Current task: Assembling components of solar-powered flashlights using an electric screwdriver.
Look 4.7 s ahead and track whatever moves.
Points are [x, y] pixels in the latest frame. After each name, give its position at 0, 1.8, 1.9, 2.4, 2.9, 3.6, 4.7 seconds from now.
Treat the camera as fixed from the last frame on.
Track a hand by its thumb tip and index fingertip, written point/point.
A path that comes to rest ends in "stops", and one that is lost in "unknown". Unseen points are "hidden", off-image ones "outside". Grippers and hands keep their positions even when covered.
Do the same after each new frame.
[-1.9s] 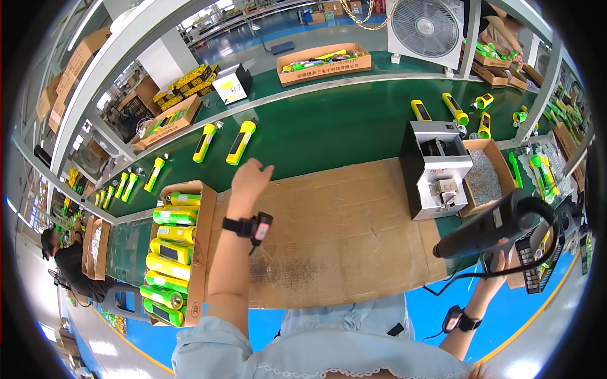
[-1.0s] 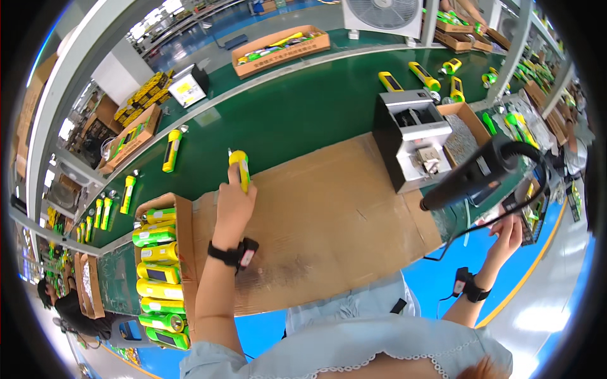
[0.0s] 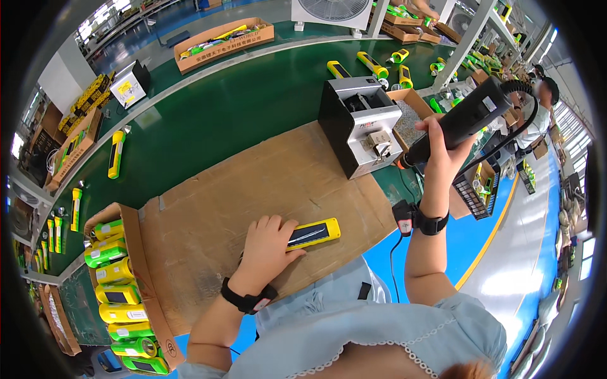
black electric screwdriver: [457, 123] [395, 203] [404, 207] [433, 125] [421, 194] [398, 190] [455, 142]
right hand: [433, 119]/[451, 114] [361, 208]/[387, 174] [372, 210]/[403, 170] [414, 109]/[442, 100] [402, 180]/[432, 143] [367, 184]/[373, 178] [430, 119]/[452, 114]

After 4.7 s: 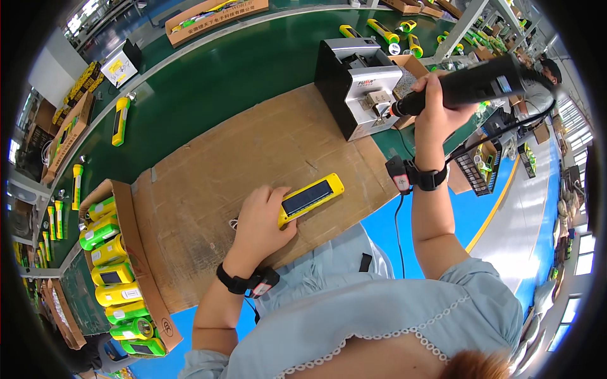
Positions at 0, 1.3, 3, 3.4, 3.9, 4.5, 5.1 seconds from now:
black electric screwdriver: [460, 87] [347, 173] [378, 139] [336, 133] [333, 132] [312, 121] [315, 129]
yellow-green solar flashlight: [299, 203] [281, 200] [285, 204] stops
left hand: [293, 218]/[289, 194] [291, 212]/[279, 194] [273, 223]/[273, 194] [274, 225]/[274, 193] [275, 222]/[273, 194] [286, 220]/[273, 193] [280, 221]/[275, 193]
right hand: [431, 75]/[454, 72] [287, 197]/[303, 149] [337, 154]/[341, 121] [279, 169]/[286, 163] [279, 167]/[291, 120] [268, 166]/[275, 114] [273, 171]/[282, 114]

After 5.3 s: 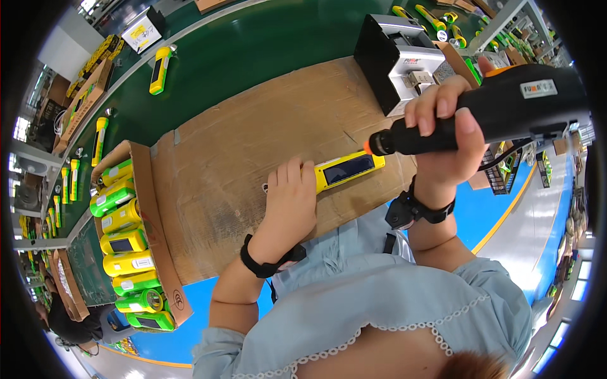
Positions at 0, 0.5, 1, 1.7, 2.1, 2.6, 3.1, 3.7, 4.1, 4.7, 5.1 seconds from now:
black electric screwdriver: [484, 112] [482, 146] [483, 157] [472, 155] [468, 148] [471, 136] [471, 134] [442, 129] [466, 135] [490, 71] [471, 70]
yellow-green solar flashlight: [337, 171] [348, 169] [353, 169] [349, 164] [322, 80] [332, 25] stops
yellow-green solar flashlight: [160, 70] [160, 70] [160, 70] [160, 70] [160, 70] [160, 70] [167, 70] [124, 117] [183, 70] [255, 143] [320, 180]
yellow-green solar flashlight: [99, 141] [99, 141] [99, 141] [99, 141] [99, 141] [99, 141] [99, 141] [108, 136] [159, 76] [210, 160] [212, 159]
left hand: [310, 196]/[312, 165] [306, 199]/[310, 168] [298, 202]/[297, 172] [296, 202]/[287, 168] [293, 113]/[279, 97] [307, 43]/[281, 41] [165, 84]/[156, 81] [127, 130]/[116, 132] [184, 87]/[169, 86] [257, 169]/[236, 150] [327, 210]/[330, 172]
right hand: [459, 115]/[473, 53] [439, 146]/[450, 139] [441, 151]/[469, 128] [430, 151]/[461, 125] [435, 142]/[462, 122] [436, 126]/[465, 111] [443, 122]/[470, 109] [444, 122]/[452, 117] [447, 129]/[465, 112] [460, 61]/[481, 58] [448, 73]/[460, 55]

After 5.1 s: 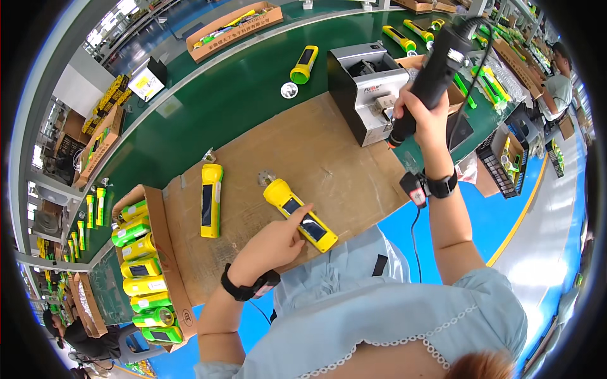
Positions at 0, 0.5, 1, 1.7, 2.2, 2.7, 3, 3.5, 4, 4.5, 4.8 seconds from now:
black electric screwdriver: [430, 83] [437, 66] [438, 147] [416, 152] [399, 143] [448, 78] [422, 66] [416, 135] [377, 113] [447, 110] [444, 79]
yellow-green solar flashlight: [300, 215] [312, 192] [311, 188] [310, 188] [311, 188] [312, 192] [311, 197] [311, 197] [312, 195] [309, 195] [318, 189]
left hand: [308, 241]/[309, 207] [323, 209]/[316, 183] [321, 204]/[313, 180] [319, 206]/[313, 181] [317, 206]/[314, 181] [317, 208]/[312, 184] [317, 212]/[312, 188] [317, 211]/[312, 189] [318, 210]/[313, 188] [313, 210]/[304, 183] [315, 206]/[307, 182]
right hand: [403, 94]/[416, 71] [411, 66]/[432, 57] [399, 146]/[418, 118] [371, 158]/[394, 125] [360, 159]/[375, 136] [421, 68]/[443, 62] [398, 73]/[413, 54] [372, 143]/[379, 128] [344, 141]/[357, 111] [411, 102]/[440, 81] [417, 69]/[449, 62]

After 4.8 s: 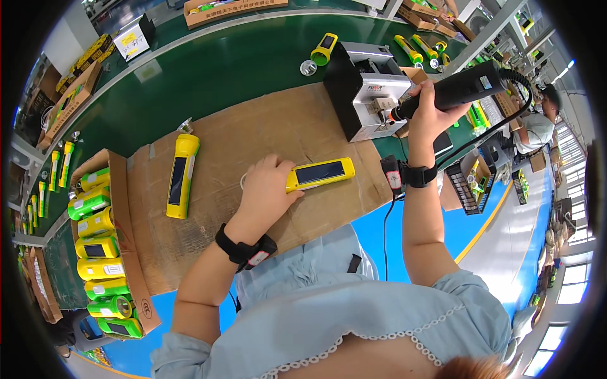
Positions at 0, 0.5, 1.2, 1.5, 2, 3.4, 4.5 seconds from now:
black electric screwdriver: [449, 93] [411, 136] [373, 142] [376, 131] [465, 111] [428, 112] [350, 99]
left hand: [296, 194]/[291, 168] [308, 188]/[303, 165] [307, 189]/[302, 167] [309, 189]/[301, 168] [295, 196]/[299, 167] [290, 196]/[293, 166] [292, 192]/[294, 164]
right hand: [427, 79]/[456, 80] [377, 131]/[390, 110] [324, 152]/[327, 147] [317, 150]/[322, 149] [440, 91]/[468, 93] [400, 111]/[421, 80] [308, 127]/[323, 88]

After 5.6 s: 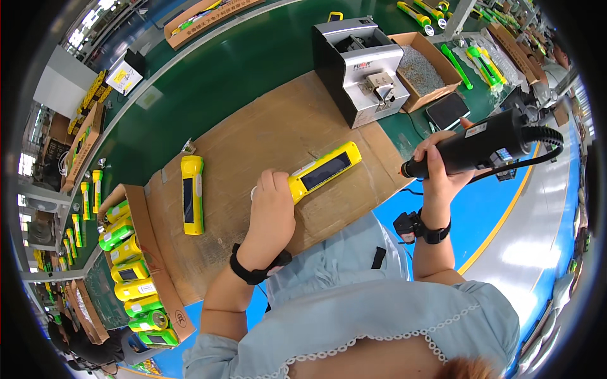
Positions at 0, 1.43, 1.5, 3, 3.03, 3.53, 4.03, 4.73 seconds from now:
black electric screwdriver: [468, 149] [427, 133] [429, 129] [444, 128] [442, 138] [418, 128] [399, 123] [472, 82]
yellow-green solar flashlight: [318, 174] [268, 48] stops
yellow-green solar flashlight: [193, 195] [193, 195] [193, 195] [297, 173] stops
left hand: [284, 202]/[287, 178] [277, 88]/[244, 78] [277, 83]/[246, 75] [294, 189]/[282, 169] stops
right hand: [427, 145]/[460, 115] [387, 146]/[418, 115] [388, 139]/[419, 110] [397, 127]/[429, 87] [394, 131]/[426, 93] [371, 127]/[411, 92] [351, 134]/[379, 97] [439, 63]/[472, 51]

